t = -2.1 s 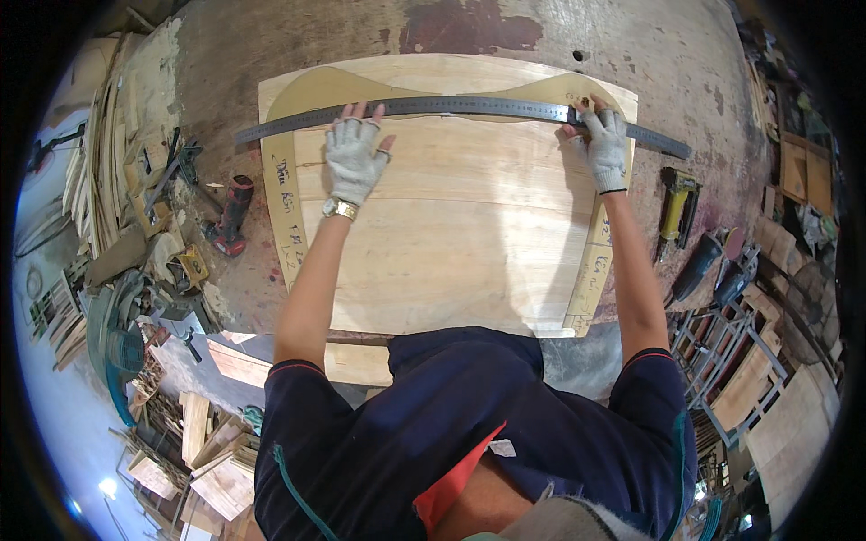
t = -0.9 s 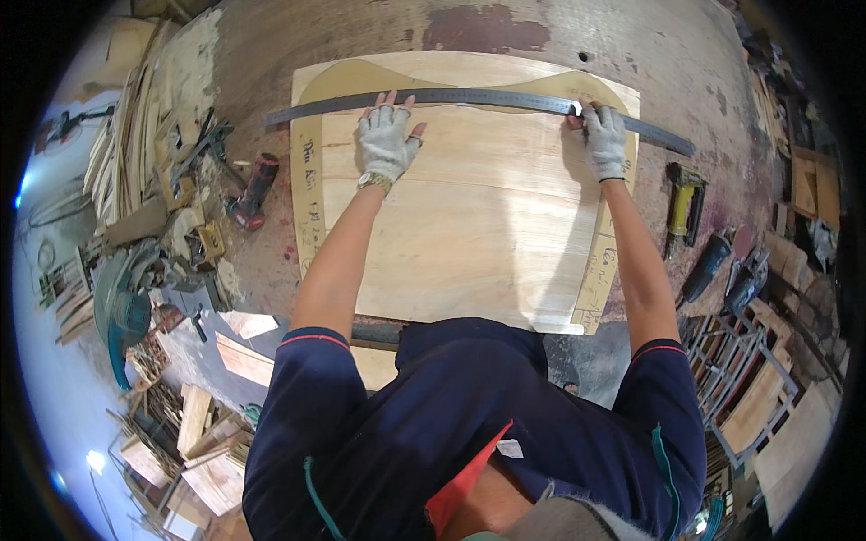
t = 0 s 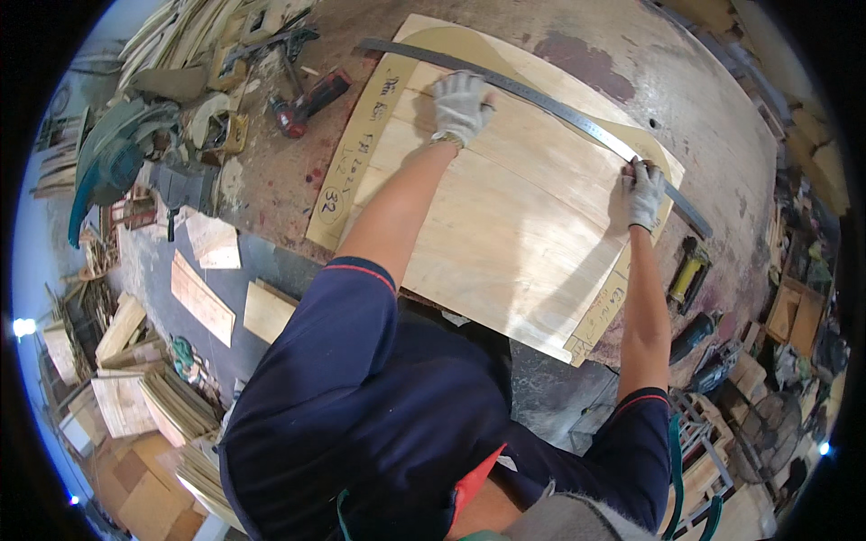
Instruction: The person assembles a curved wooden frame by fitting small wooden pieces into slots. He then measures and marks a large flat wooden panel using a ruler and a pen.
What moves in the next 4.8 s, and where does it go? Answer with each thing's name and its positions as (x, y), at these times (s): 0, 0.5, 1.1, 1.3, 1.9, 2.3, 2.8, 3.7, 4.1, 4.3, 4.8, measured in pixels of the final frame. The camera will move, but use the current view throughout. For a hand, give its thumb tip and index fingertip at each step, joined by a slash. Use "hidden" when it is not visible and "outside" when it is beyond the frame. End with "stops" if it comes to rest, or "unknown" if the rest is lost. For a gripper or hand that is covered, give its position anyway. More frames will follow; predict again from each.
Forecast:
tan U-shaped template: (547, 111) (540, 111) (541, 111) (544, 111) (546, 113) (540, 112) (541, 114) (543, 112) (621, 275) (455, 65) (551, 94)
left hand: (493, 97)/(479, 77) (476, 94)/(464, 75) (485, 95)/(467, 68) (488, 97)/(467, 69) (488, 96)/(467, 66) (487, 96)/(471, 66) (485, 98)/(471, 66) (345, 225)/(344, 204) (326, 228)/(324, 214) (319, 219)/(320, 207) (318, 217)/(317, 203)
right hand: (629, 168)/(635, 160) (628, 167)/(639, 166) (625, 173)/(639, 165) (626, 170)/(638, 163) (629, 171)/(638, 163) (626, 171)/(638, 160) (625, 171)/(637, 162) (592, 349)/(607, 336) (582, 346)/(598, 329) (583, 342)/(592, 327) (588, 339)/(597, 331)

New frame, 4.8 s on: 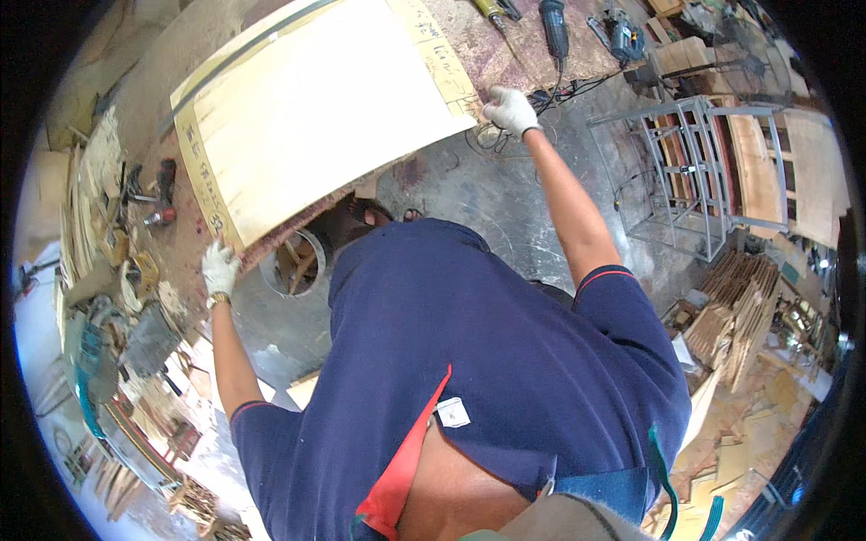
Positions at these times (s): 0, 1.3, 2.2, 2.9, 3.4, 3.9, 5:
blue-capped pen: hidden hidden hidden hidden hidden (798, 103) (501, 60)
left hand: (237, 259)/(229, 252) (233, 241)/(221, 231) (423, 60)/(429, 49) (430, 67)/(422, 46) (444, 90)/(424, 43) (444, 79)/(441, 78) (464, 95)/(442, 83)
right hand: (487, 109)/(489, 100) (478, 129)/(483, 121) (469, 132)/(478, 125) (471, 120)/(486, 110) unknown

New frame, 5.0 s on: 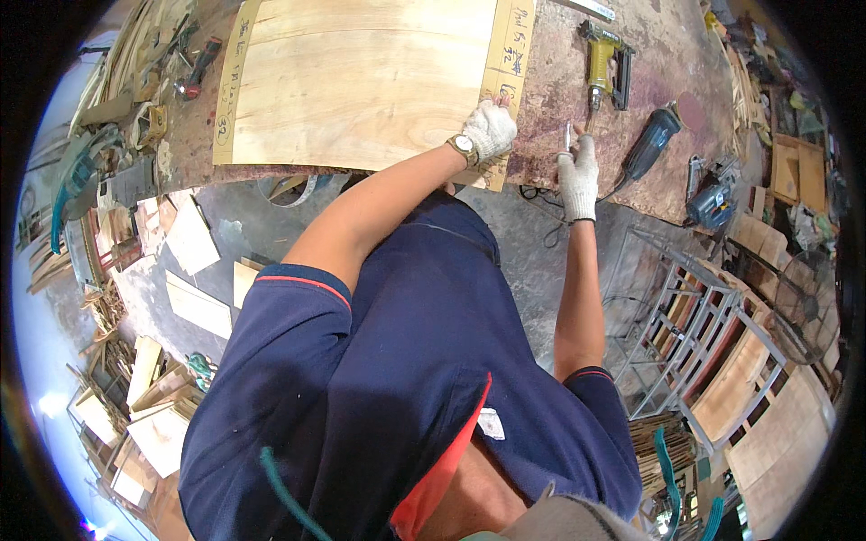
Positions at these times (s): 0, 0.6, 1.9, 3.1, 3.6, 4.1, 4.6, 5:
blue-capped pen: (568, 138) (470, 127) (476, 147) (491, 73) (500, 21) outside outside outside
left hand: (512, 142)/(501, 116) (535, 137)/(522, 114) (522, 129)/(522, 115) (528, 150)/(511, 116) (529, 156)/(507, 137) (527, 158)/(508, 142) (524, 157)/(507, 147) (528, 154)/(509, 137)
right hand: (561, 149)/(561, 138) (465, 126)/(469, 127) (470, 153)/(477, 141) (487, 78)/(493, 72) (499, 25)/(502, 22) outside outside outside

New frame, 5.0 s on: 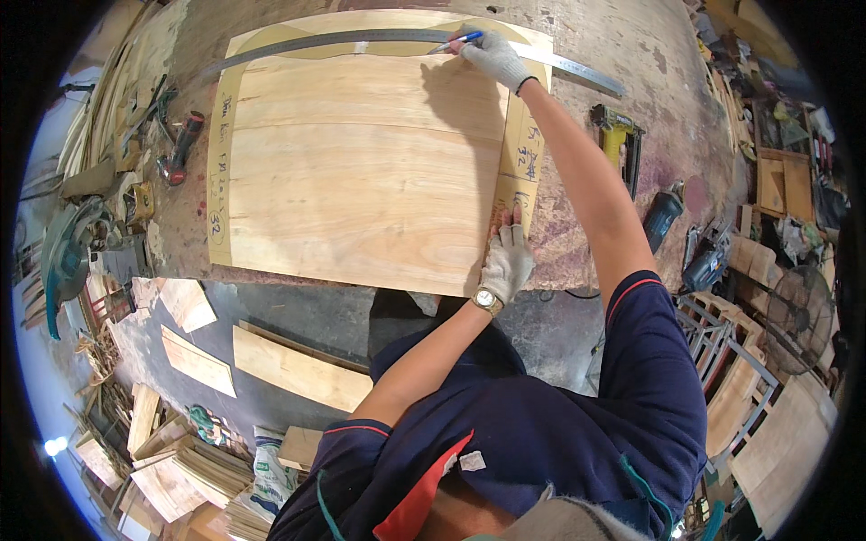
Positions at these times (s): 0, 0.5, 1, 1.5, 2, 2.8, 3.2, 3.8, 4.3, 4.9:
blue-capped pen: (456, 42) (446, 47) (496, 44) (523, 53) (532, 71) (525, 121) (328, 213) (268, 238) (262, 241) (259, 195)
left hand: (534, 247)/(515, 229) (536, 249)/(513, 231) (533, 251)/(515, 237) (531, 250)/(514, 237) (529, 251)/(515, 227) (528, 264)/(508, 245) (280, 250)/(279, 243) (247, 246)/(253, 217) (249, 246)/(254, 221) (249, 246)/(253, 211)
right hand: (453, 43)/(450, 42) (441, 49)/(440, 46) (488, 46)/(489, 42) (517, 54)/(521, 50) (525, 70)/(530, 70) (521, 119)/(522, 116) (321, 208)/(329, 212) (262, 246)/(272, 239) (259, 250)/(265, 243) (251, 204)/(262, 198)

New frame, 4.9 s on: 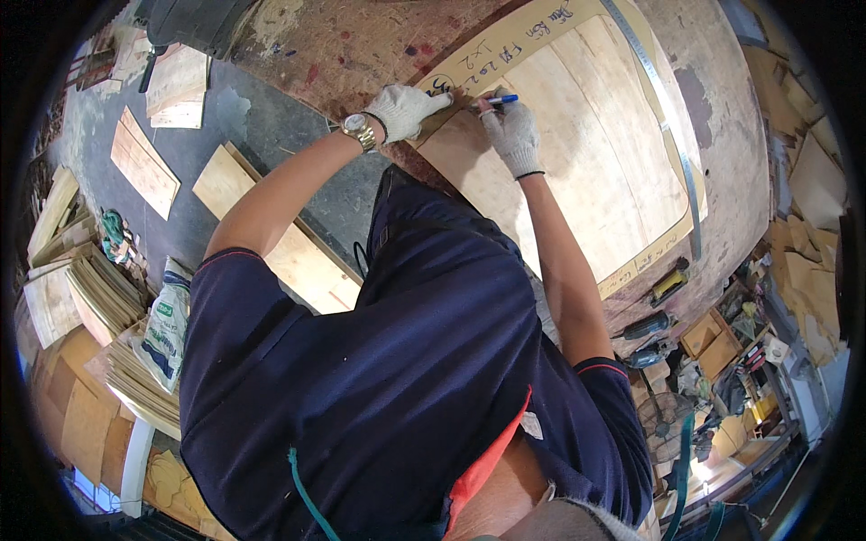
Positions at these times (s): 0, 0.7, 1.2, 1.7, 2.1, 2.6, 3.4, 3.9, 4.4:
blue-capped pen: (491, 103) (559, 50) (595, 34) (614, 29) (626, 37) (631, 63) (630, 47) (623, 42) (638, 80)
left hand: (411, 120)/(448, 95) (398, 129)/(447, 94) (384, 140)/(433, 100) (380, 146)/(424, 102) (376, 148)/(420, 104) (375, 144)/(417, 100) stops
right hand: (479, 103)/(485, 103) (547, 45)/(552, 49) (586, 25)/(588, 31) (609, 21)/(607, 26) (619, 23)/(617, 31) (624, 51)/(624, 57) (629, 38)/(623, 39) (618, 34)/(616, 35) (636, 70)/(633, 74)

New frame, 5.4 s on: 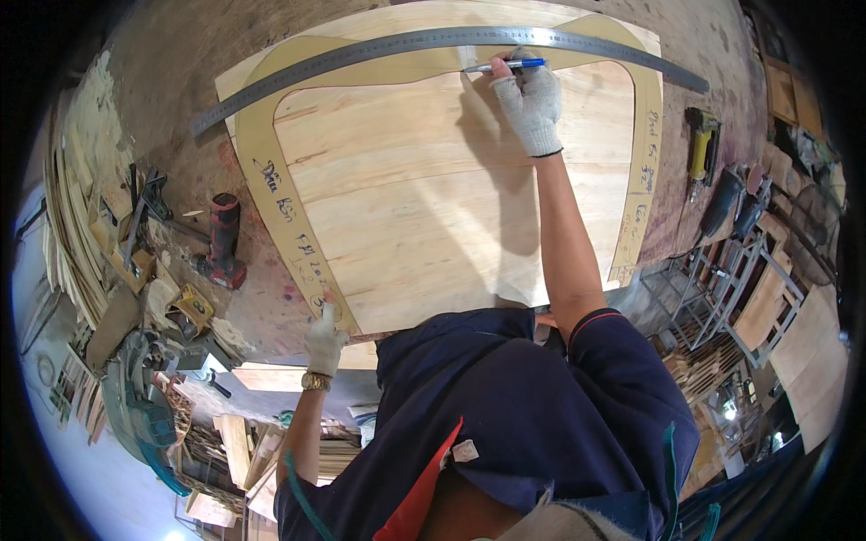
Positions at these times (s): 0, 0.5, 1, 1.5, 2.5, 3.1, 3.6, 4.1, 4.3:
long steel ruler: (476, 35) (476, 35) (476, 35) (476, 35) (448, 48) (447, 43) (459, 43) stops
blue-capped pen: (505, 65) (545, 70) (581, 73) (465, 53) (424, 63) (419, 53) (423, 53) (639, 46) (686, 74)
left hand: (343, 333)/(323, 289) (341, 332)/(320, 289) (347, 332)/(319, 289) (326, 245)/(302, 233) (304, 102)/(288, 77) (305, 91)/(284, 71) (303, 92)/(285, 84) (206, 125)/(191, 133) (196, 134)/(200, 136)
right hand: (489, 62)/(494, 69) (534, 63)/(536, 68) (573, 66)/(573, 68) (457, 54)/(459, 39) (426, 71)/(433, 50) (420, 62)/(429, 44) (422, 56)/(430, 41) (628, 47)/(642, 42) (674, 71)/(681, 76)

